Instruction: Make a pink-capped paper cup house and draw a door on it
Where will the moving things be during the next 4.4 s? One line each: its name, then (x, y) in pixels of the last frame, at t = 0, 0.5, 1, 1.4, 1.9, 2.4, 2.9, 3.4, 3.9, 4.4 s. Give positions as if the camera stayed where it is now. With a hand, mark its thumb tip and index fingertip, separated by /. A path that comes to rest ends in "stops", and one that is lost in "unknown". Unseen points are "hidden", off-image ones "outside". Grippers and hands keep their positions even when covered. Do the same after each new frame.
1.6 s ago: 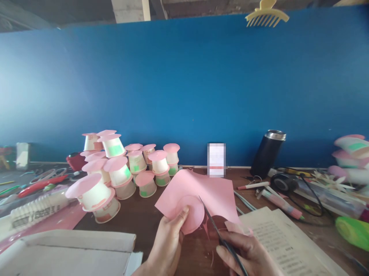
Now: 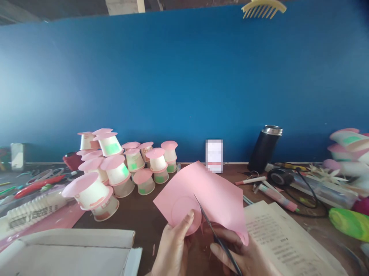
left hand: (194, 209)/(199, 211) (193, 210)/(200, 212) (194, 210)/(202, 211) (195, 210)/(201, 205) (195, 210)/(199, 204) (192, 210)/(196, 201) (189, 209)/(194, 202) (185, 206)/(185, 200) (188, 205)/(189, 204) (190, 205)/(190, 205)
right hand: (208, 241)/(203, 234) (209, 240)/(202, 227) (207, 244)/(201, 231) (210, 241)/(204, 226) (210, 240)/(205, 232) (210, 241)/(204, 229) (208, 243)/(204, 233) (209, 247)/(204, 250) (211, 242)/(202, 235) (213, 245)/(203, 236)

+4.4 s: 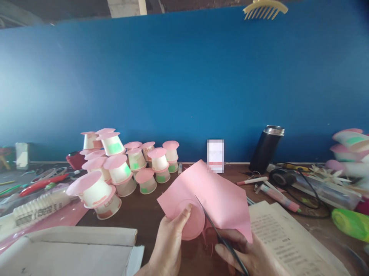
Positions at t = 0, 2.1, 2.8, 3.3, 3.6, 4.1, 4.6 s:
pink paper sheet: (206, 195) (204, 203) (203, 200) (205, 203) stops
black-handled scissors: (219, 236) hidden (228, 250) (229, 251) (229, 255) (228, 255) (226, 247)
left hand: (191, 204)/(192, 205) (185, 197)/(187, 196) (185, 198)/(188, 196) (187, 200)/(189, 197) (185, 198)/(188, 196) (185, 199)/(187, 198) (187, 201)/(191, 200)

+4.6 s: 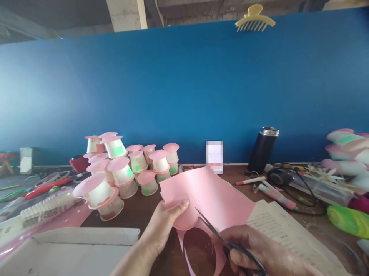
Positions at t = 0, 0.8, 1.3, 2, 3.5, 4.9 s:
pink paper sheet: (206, 202) (213, 196) (213, 197) (212, 198) stops
black-handled scissors: (225, 242) (224, 232) (222, 231) (221, 231) (222, 232) (222, 234)
left hand: (188, 200)/(192, 199) (197, 203)/(203, 206) (198, 206)/(199, 197) (198, 206)/(201, 202) (196, 208)/(197, 198) (196, 209)/(198, 200)
right hand: (228, 253)/(218, 259) (224, 239)/(213, 243) (219, 237)/(212, 243) (219, 238)/(213, 245) (220, 239)/(218, 252) (220, 242)/(217, 253)

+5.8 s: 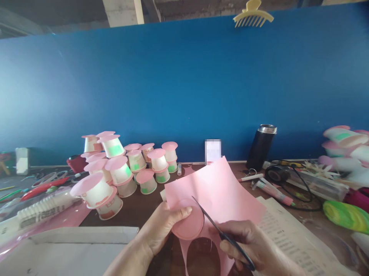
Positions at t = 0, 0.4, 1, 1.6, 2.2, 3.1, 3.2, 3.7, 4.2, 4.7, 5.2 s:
pink paper sheet: (212, 199) (213, 199) (210, 205) (214, 209) (217, 207) (219, 210) stops
left hand: (193, 207)/(197, 199) (192, 208)/(197, 200) (190, 211)/(193, 200) (189, 201)/(193, 198) (196, 202)/(201, 207) (200, 207)/(205, 206) (200, 206)/(205, 205) (199, 207)/(204, 206) (197, 206)/(202, 209) (196, 206)/(201, 208) (195, 206)/(199, 207)
right hand: (216, 241)/(213, 246) (216, 243)/(216, 251) (218, 246)/(228, 259) (214, 239)/(208, 233) (214, 233)/(208, 228) (217, 232)/(207, 227) stops

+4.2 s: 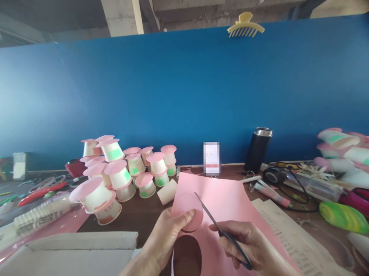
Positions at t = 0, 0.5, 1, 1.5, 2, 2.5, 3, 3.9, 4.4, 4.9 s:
pink paper sheet: (217, 213) (216, 213) (216, 214) (214, 219) (213, 220) (214, 222) stops
left hand: (196, 209)/(200, 212) (195, 209)/(199, 211) (193, 209)/(198, 210) (193, 208)/(198, 209) (193, 207)/(197, 206) (195, 209)/(198, 208) (196, 211)/(199, 207) (195, 211)/(198, 210) (193, 208)/(195, 209) (192, 207)/(194, 204)

